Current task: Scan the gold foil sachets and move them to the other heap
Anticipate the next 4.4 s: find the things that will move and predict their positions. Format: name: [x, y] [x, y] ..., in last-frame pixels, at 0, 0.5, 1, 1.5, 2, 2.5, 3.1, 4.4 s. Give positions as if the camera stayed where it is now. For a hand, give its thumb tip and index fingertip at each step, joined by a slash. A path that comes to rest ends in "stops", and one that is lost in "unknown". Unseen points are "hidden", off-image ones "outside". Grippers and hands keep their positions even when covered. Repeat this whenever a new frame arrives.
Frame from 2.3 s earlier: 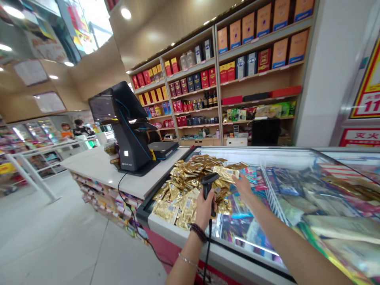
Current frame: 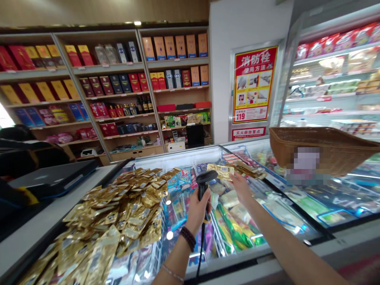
black handheld barcode scanner: [204, 183] [206, 184] [204, 185] [170, 182] [127, 206] [157, 192] [188, 187] [194, 187]
gold foil sachet: hidden hidden hidden hidden [158, 197] [191, 182] [205, 173] [213, 172]
left hand: [214, 186]/[208, 195] [216, 187]/[211, 197] [214, 187]/[209, 194] [178, 182]/[176, 191] [137, 200]/[135, 214] [167, 191]/[161, 203] [198, 189]/[192, 197] [205, 187]/[198, 197]

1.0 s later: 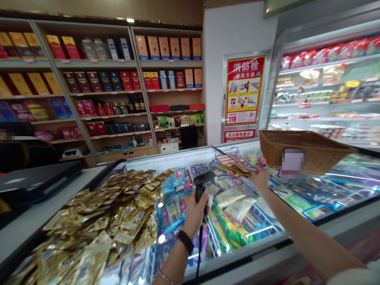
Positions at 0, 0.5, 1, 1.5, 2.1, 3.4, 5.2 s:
black handheld barcode scanner: [201, 185] [168, 182] [121, 210] [152, 193] [185, 188] [192, 188] [124, 201]
gold foil sachet: hidden hidden [153, 199] [187, 183] [201, 173] [208, 173] hidden
left hand: [212, 186]/[206, 194] [176, 182]/[173, 193] [132, 203]/[129, 217] [164, 192]/[157, 205] [195, 189]/[188, 198] [203, 187]/[195, 198] [135, 195]/[133, 209]
right hand: [250, 166]/[249, 167] [192, 172]/[190, 171] [148, 202]/[153, 197] [192, 180]/[195, 182] [204, 172]/[206, 176] [211, 170]/[214, 176] [147, 199]/[156, 196]

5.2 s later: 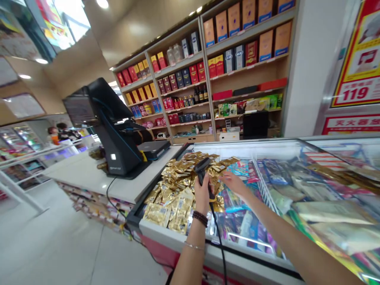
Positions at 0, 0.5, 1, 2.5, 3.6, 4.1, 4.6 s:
black handheld barcode scanner: [201, 171] [192, 176] [206, 176] [272, 182] [312, 181] [258, 172] [221, 166]
gold foil sachet: hidden hidden [245, 171] [298, 172] hidden hidden hidden
left hand: [210, 169]/[206, 179] [200, 173]/[197, 184] [216, 173]/[210, 184] [292, 188]/[274, 195] [338, 187]/[314, 196] unknown

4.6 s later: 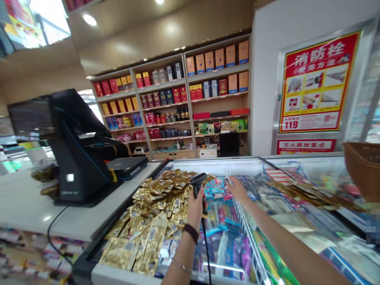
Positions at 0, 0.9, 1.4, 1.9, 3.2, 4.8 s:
black handheld barcode scanner: [197, 185] [187, 187] [208, 192] [236, 193] [245, 191] [187, 179]
gold foil sachet: hidden hidden [234, 191] [247, 187] [273, 183] hidden
left hand: [206, 182]/[201, 193] [195, 183]/[190, 195] [219, 191]/[211, 199] [248, 197]/[238, 203] [258, 194]/[247, 203] [196, 177]/[191, 188]

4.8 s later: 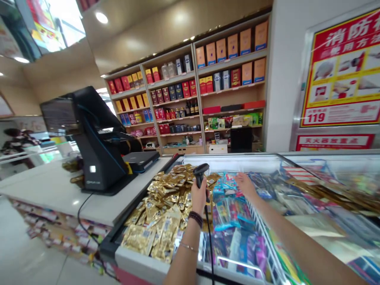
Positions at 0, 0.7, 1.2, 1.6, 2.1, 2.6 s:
black handheld barcode scanner: [199, 174] [197, 183] [217, 186] [248, 187] [249, 192] [248, 193]
gold foil sachet: hidden [215, 179] [248, 179] [266, 180] stops
left hand: [209, 173]/[203, 183] [205, 182]/[200, 193] [227, 186]/[220, 195] [261, 190]/[250, 197] [263, 197]/[251, 203] [262, 197]/[250, 204]
right hand: [235, 174]/[238, 174] [213, 178]/[220, 175] [253, 184]/[257, 182] [272, 186]/[276, 186] [272, 183]/[280, 186] [272, 183]/[280, 186]

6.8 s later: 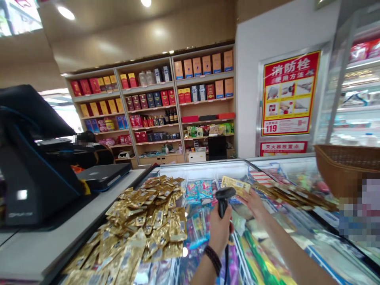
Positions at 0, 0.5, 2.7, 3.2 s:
black handheld barcode scanner: [223, 200] [229, 203] [171, 192] [149, 208]
left hand: [234, 200]/[227, 209] [241, 207]/[231, 213] [180, 189]/[175, 201] [159, 202]/[153, 217]
right hand: [238, 187]/[239, 187] [237, 188]/[239, 189] [225, 188]/[228, 188] [181, 212]/[186, 197]

